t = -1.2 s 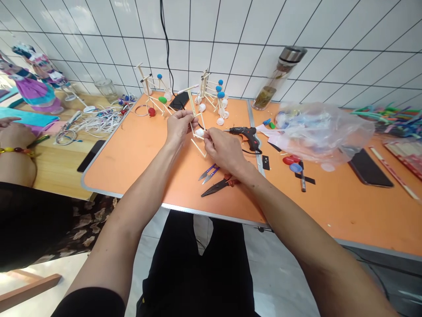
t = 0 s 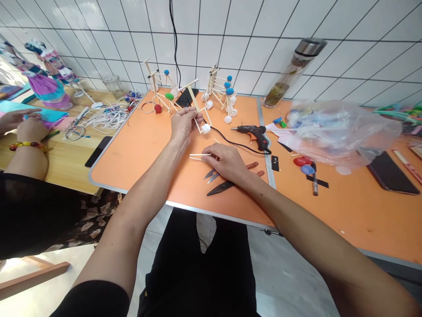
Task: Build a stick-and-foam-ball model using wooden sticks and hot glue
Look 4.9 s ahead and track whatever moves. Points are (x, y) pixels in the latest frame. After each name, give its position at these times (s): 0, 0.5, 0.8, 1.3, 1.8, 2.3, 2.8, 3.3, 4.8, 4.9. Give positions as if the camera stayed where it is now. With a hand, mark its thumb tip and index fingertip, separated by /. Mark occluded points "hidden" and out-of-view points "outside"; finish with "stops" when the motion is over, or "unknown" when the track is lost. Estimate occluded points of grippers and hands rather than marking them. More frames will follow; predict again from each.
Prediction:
wooden stick frame with white ball: (196, 107) (198, 107) (203, 108) (211, 113) stops
V-shaped pair of short wooden sticks: (199, 157) (198, 156) (217, 132) (221, 123) stops
left hand: (197, 112)/(195, 110) (199, 112)/(197, 111) (205, 115)/(202, 113) (209, 120)/(210, 118) (211, 120)/(210, 118) (210, 121)/(210, 118) (210, 120)/(211, 118) (211, 121)/(211, 118) (215, 121)/(212, 119) (216, 121)/(212, 118)
right hand: (205, 156)/(202, 158) (205, 156)/(205, 160) (225, 131)/(225, 134) (230, 124)/(229, 129) (230, 125)/(227, 129) (230, 125)/(229, 129) (229, 124)/(229, 129) (229, 125)/(227, 125) (227, 125)/(222, 127) (226, 125)/(222, 128)

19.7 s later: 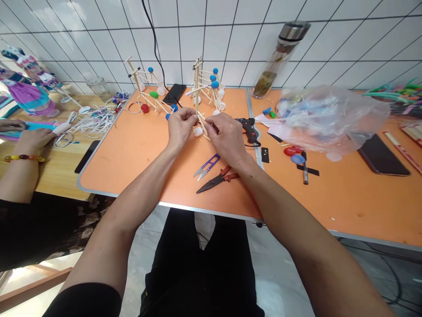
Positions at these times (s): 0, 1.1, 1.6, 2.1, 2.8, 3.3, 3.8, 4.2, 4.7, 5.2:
wooden stick frame with white ball: (197, 109) (198, 109) (197, 109) (197, 110) (198, 110) (197, 109) (197, 109) (193, 109) (197, 108) (206, 113)
left hand: (196, 118)/(198, 118) (198, 118)/(198, 117) (198, 118)/(198, 118) (197, 118)/(198, 118) (196, 118)/(198, 117) (196, 119)/(198, 118) (197, 119)/(198, 118) (193, 116)/(194, 115) (200, 114)/(195, 114) (210, 118)/(203, 118)
right hand: (205, 122)/(202, 127) (207, 123)/(203, 127) (206, 123)/(203, 126) (207, 124)/(203, 127) (208, 125)/(203, 127) (207, 124)/(203, 128) (206, 124)/(202, 127) (207, 121)/(204, 120) (214, 123)/(209, 121) (210, 122)/(208, 126)

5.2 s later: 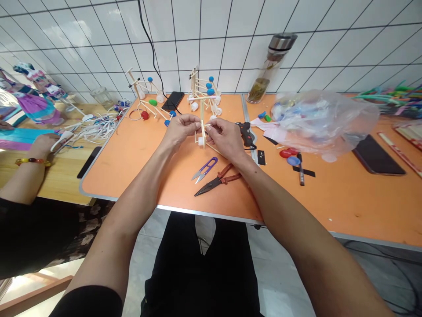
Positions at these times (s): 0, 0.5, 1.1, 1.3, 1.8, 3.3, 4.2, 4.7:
wooden stick frame with white ball: (202, 119) (201, 120) (193, 117) (190, 116) stops
left hand: (206, 123)/(199, 123) (207, 121)/(201, 123) (199, 116)/(195, 117) (196, 114)/(192, 115) (195, 117)/(193, 115) (196, 122)/(191, 122) (193, 121)/(188, 120) (190, 124)/(188, 120)
right hand: (207, 127)/(205, 131) (202, 127)/(206, 133) (214, 115)/(212, 123) (207, 120)/(210, 126) (206, 127)/(208, 130) (206, 127)/(206, 131) (212, 128)/(210, 125) (216, 132)/(212, 129)

